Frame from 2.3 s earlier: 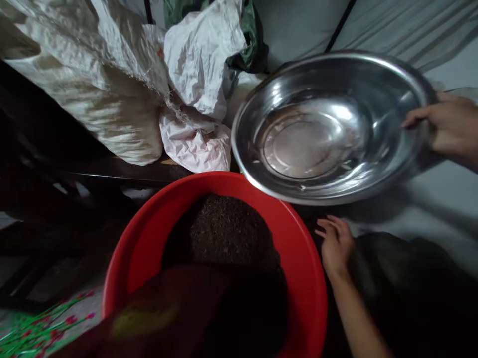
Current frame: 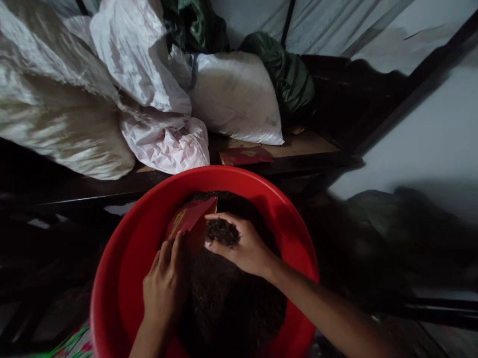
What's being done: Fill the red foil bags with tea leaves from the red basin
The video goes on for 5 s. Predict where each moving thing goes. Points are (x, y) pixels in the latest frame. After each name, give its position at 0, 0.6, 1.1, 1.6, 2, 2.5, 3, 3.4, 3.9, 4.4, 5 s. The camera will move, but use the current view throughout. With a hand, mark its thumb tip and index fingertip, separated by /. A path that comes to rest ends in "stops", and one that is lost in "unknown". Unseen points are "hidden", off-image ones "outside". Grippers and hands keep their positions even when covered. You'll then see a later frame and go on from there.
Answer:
red foil bag: (191, 225) (185, 223) (186, 225) (198, 216) (187, 230) (194, 226) (187, 229) (193, 229) (177, 234) (177, 232) (183, 237)
left hand: (179, 249)/(180, 232) (169, 237)/(166, 227) (173, 249)/(172, 217) (189, 255)/(192, 222) (179, 256)/(170, 220) (191, 253)/(188, 221) (177, 258)/(173, 223) (192, 254)/(183, 228) (173, 249)/(145, 225) (175, 252)/(158, 232) (184, 260)/(160, 232)
right hand: (207, 245)/(205, 221) (223, 200)/(226, 194) (230, 231)/(230, 222) (226, 216)/(222, 209) (242, 218)/(245, 208) (231, 220)/(225, 220) (227, 250)/(231, 233) (226, 244)/(225, 239) (225, 193)/(225, 193) (227, 240)/(227, 234) (238, 257)/(248, 241)

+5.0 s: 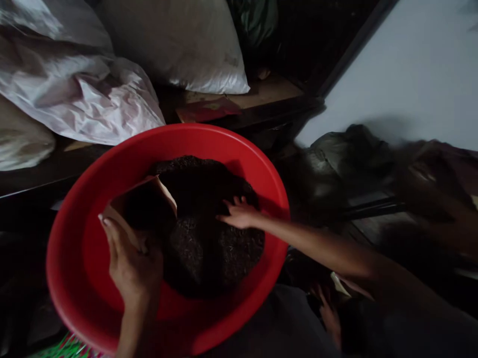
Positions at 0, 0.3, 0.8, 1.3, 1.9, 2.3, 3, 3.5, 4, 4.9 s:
red foil bag: (142, 211) (153, 210) (145, 207) (142, 203) (129, 208) (140, 209) (136, 210) (140, 204) (137, 215) (146, 209)
left hand: (152, 233)/(104, 213) (161, 234)/(117, 213) (155, 233)/(112, 213) (161, 236)/(129, 211) (119, 243)/(113, 225) (149, 232)/(115, 211) (142, 234)/(99, 215) (154, 234)/(126, 212) (145, 240)/(111, 220) (141, 246)/(119, 214)
right hand: (216, 215)/(224, 199) (220, 242)/(217, 230) unknown

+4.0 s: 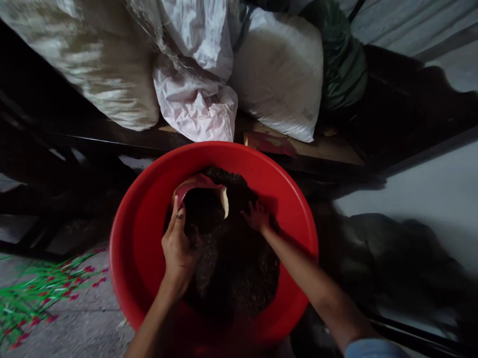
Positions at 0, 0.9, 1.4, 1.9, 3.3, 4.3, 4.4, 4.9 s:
red foil bag: (200, 202) (203, 200) (202, 199) (191, 191) (208, 200) (210, 197) (204, 196) (206, 186)
left hand: (192, 224)/(187, 198) (188, 226)/(189, 194) (177, 226)/(189, 206) (171, 205)/(176, 186) (201, 214)/(199, 180) (197, 214)/(201, 179) (198, 215)/(203, 179) (161, 179)/(176, 157)

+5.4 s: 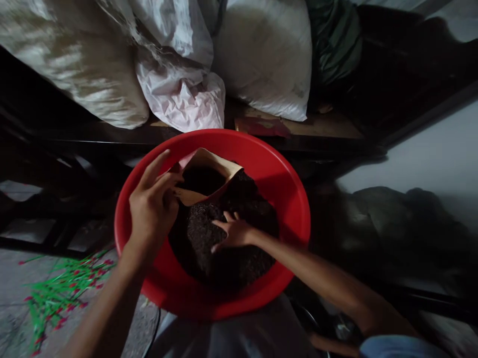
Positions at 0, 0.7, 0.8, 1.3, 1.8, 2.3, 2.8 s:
red foil bag: (203, 179) (209, 163) (211, 169) (211, 157) (209, 162) (213, 162) (208, 165)
left hand: (171, 186)/(187, 175) (202, 165)/(207, 130) (201, 159)/(206, 135) (196, 144)/(198, 150) (194, 144)/(201, 163) (201, 170)/(200, 162) (185, 174)/(188, 175)
right hand: (216, 236)/(218, 214) (202, 105)/(205, 91) (201, 106)/(198, 92) (244, 246)/(245, 237) (211, 113)/(206, 115) (254, 182)/(257, 165) (213, 230)/(215, 212)

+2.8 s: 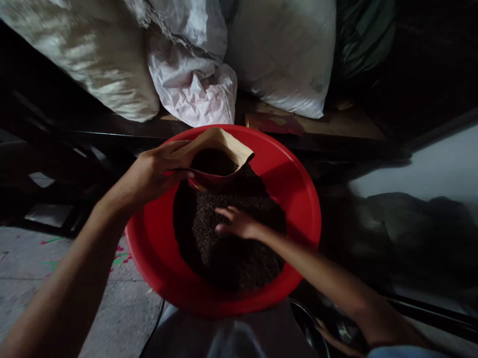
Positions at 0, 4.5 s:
red foil bag: (215, 162) (181, 198)
left hand: (191, 171)/(194, 172) (142, 199)/(159, 188)
right hand: (217, 227)/(220, 208) (246, 186)/(243, 184)

